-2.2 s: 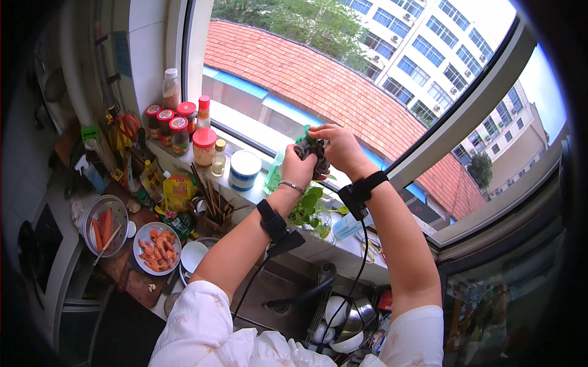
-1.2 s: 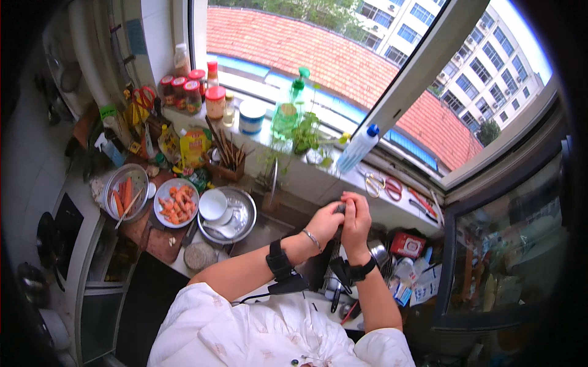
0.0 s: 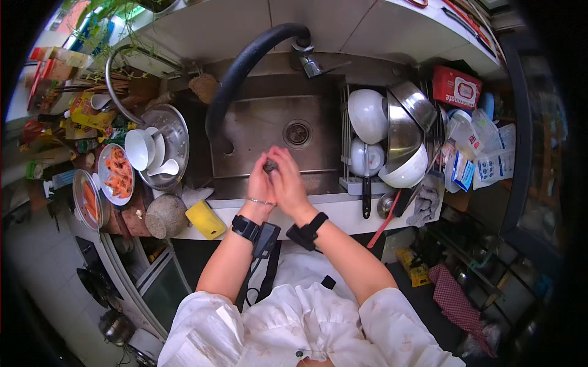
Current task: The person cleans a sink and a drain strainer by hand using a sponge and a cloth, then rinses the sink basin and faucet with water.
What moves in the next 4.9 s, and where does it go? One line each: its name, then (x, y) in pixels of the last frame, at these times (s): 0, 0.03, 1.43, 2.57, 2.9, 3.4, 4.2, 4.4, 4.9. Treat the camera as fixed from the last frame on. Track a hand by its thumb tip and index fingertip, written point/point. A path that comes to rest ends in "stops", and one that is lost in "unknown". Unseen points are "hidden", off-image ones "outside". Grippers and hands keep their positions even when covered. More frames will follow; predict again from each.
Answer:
gray cleaning cloth: (270, 167) (268, 168) hidden hidden (275, 182) (274, 182) (273, 181) (275, 186) (285, 184)
left hand: (263, 156)/(277, 150) (265, 157)/(280, 151) (258, 160)/(273, 148) (265, 158)/(278, 148) (268, 163)/(281, 153) (258, 155)/(272, 144) (262, 157)/(275, 148) (271, 166)/(284, 159) (272, 160)/(280, 156)
right hand: (277, 170)/(273, 156) (275, 170)/(272, 154) (263, 159)/(260, 141) (270, 170)/(269, 147) (271, 161)/(272, 140) (266, 177)/(261, 155) (273, 166)/(273, 146) (269, 163)/(273, 143) (285, 161)/(286, 148)

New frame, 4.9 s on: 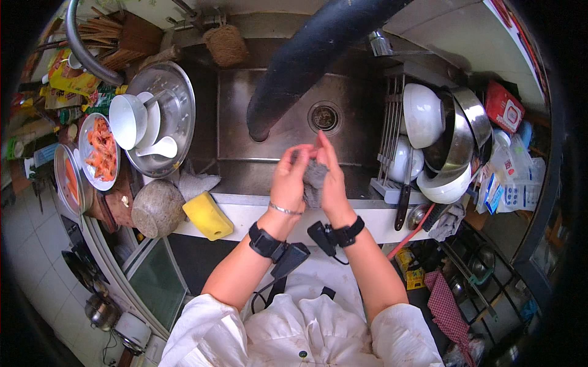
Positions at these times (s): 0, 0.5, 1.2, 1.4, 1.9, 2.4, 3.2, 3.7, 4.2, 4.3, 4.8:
gray cleaning cloth: (314, 182) (310, 165) (308, 171) (319, 171) (313, 153) (305, 160) (315, 172) (304, 157) (307, 167) (297, 161) (293, 144)
left hand: (302, 150)/(310, 145) (301, 148)/(301, 155) (303, 145)/(309, 161) (313, 149)/(316, 160) (306, 143)/(299, 140) (294, 142)/(302, 150) (306, 150)/(314, 155) (292, 150)/(300, 160) (297, 151)/(308, 160) (290, 149)/(302, 158) (295, 142)/(304, 130)
right hand: (319, 154)/(317, 135) (320, 157)/(325, 152) (311, 157)/(313, 168) (325, 145)/(322, 153) (318, 165)/(327, 149) (301, 168)/(307, 165) (325, 144)/(328, 140) (296, 168)/(304, 163) (306, 154)/(314, 159) (289, 169)/(301, 170) (297, 153)/(294, 128)

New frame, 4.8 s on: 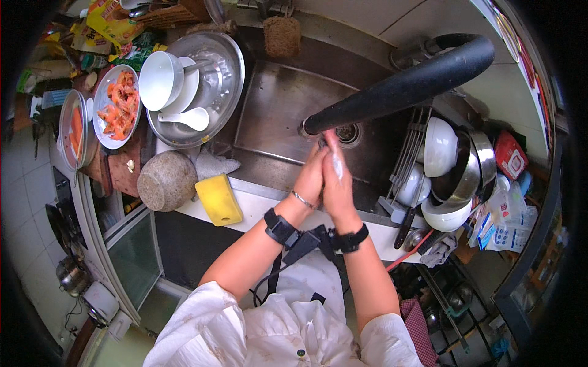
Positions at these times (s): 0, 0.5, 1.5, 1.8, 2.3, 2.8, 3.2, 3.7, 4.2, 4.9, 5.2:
gray cleaning cloth: (322, 147) (330, 176) (340, 165) (338, 172) (338, 168) (339, 161) (331, 170) (334, 179) (332, 181) hidden hidden
left hand: (325, 146)/(333, 137) (324, 158)/(340, 156) (339, 162)/(333, 155) (334, 157)/(332, 167) (334, 150)/(333, 160) (336, 153)/(331, 146) (320, 147)/(319, 148) (330, 153)/(328, 162) (327, 161)/(332, 165) (318, 152)/(325, 162) (319, 146)/(325, 154)
right hand: (327, 156)/(327, 133) (338, 165)/(340, 139) (353, 162)/(353, 154) (341, 161)/(347, 157) (344, 160)/(348, 158) (354, 153)/(344, 152) (333, 178)/(340, 173) (339, 150)/(339, 158) (343, 155)/(338, 172) (320, 164)/(320, 170) (318, 162)/(319, 171)

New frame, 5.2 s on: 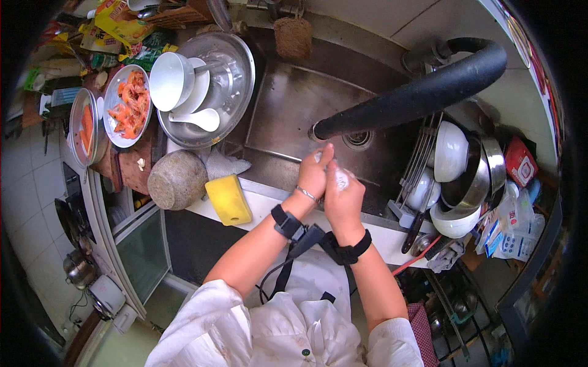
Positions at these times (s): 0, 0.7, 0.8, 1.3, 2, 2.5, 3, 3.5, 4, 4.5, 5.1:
gray cleaning cloth: hidden (340, 173) (337, 165) (336, 174) (343, 172) (333, 155) (342, 150) (330, 167) (328, 167) (327, 167) (342, 166)
left hand: (330, 149)/(337, 157) (321, 142)/(337, 153) (315, 144)/(326, 148) (335, 154)/(344, 150) (337, 164)/(349, 159) (316, 140)/(329, 129) (332, 154)/(345, 149) (318, 146)/(344, 142) (323, 150)/(342, 150) (326, 151)/(349, 148) (336, 143)/(349, 138)
right hand: (329, 166)/(330, 174) (374, 158)/(359, 160) (355, 162)/(350, 155) (334, 169)/(337, 164) (349, 159)/(346, 145) (326, 173)/(326, 145) (341, 153)/(347, 132) (317, 175)/(324, 144) (327, 164)/(334, 140) (323, 172)/(332, 142) (337, 177)/(356, 144)

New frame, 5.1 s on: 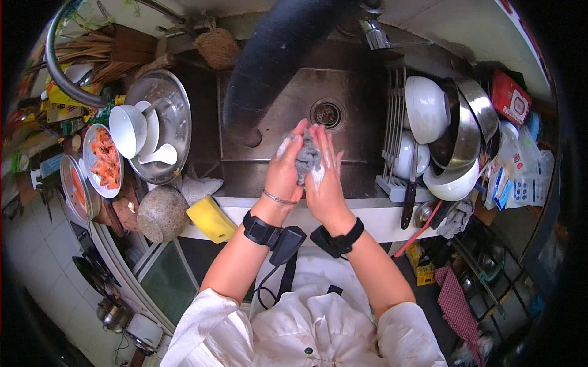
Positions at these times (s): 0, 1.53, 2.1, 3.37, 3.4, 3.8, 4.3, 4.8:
gray cleaning cloth: (307, 158) (311, 163) (310, 160) (286, 144) (286, 145) (292, 149) (287, 145) (312, 155)
left hand: (293, 137)/(307, 126) (307, 139)/(304, 145) (297, 144)/(296, 147) (303, 143)/(310, 155) (302, 144)/(310, 154) (304, 145)/(313, 152) (301, 143)/(311, 155) (284, 143)/(290, 135)
right hand: (305, 171)/(314, 131) (306, 178)/(308, 149) (311, 163)/(316, 151) (301, 148)/(306, 151) (297, 154)/(302, 156) (301, 147)/(308, 154) (297, 156)/(305, 160) (337, 133)/(327, 135)

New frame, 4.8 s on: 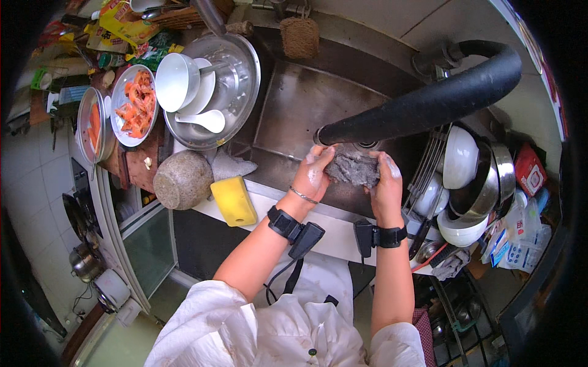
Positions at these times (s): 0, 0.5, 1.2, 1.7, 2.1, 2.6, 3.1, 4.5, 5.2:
gray cleaning cloth: (353, 169) (356, 168) (349, 164) (341, 160) (358, 168) (352, 168) (351, 171) (340, 163) (343, 166)
left hand: (332, 150)/(338, 144) (341, 160)/(343, 141) (345, 153)/(349, 160) (347, 154)/(350, 158) (354, 158)/(357, 164) (350, 162)/(345, 141) (342, 153)/(347, 141) (345, 151)/(345, 165) (334, 159)/(337, 141)
right hand: (381, 156)/(371, 155) (365, 178)/(367, 158) (353, 150)/(356, 155) (343, 164)/(342, 163) (359, 152)/(355, 158) (361, 170)/(367, 159) (367, 168)/(366, 164) (341, 156)/(339, 160) (358, 155)/(357, 151)

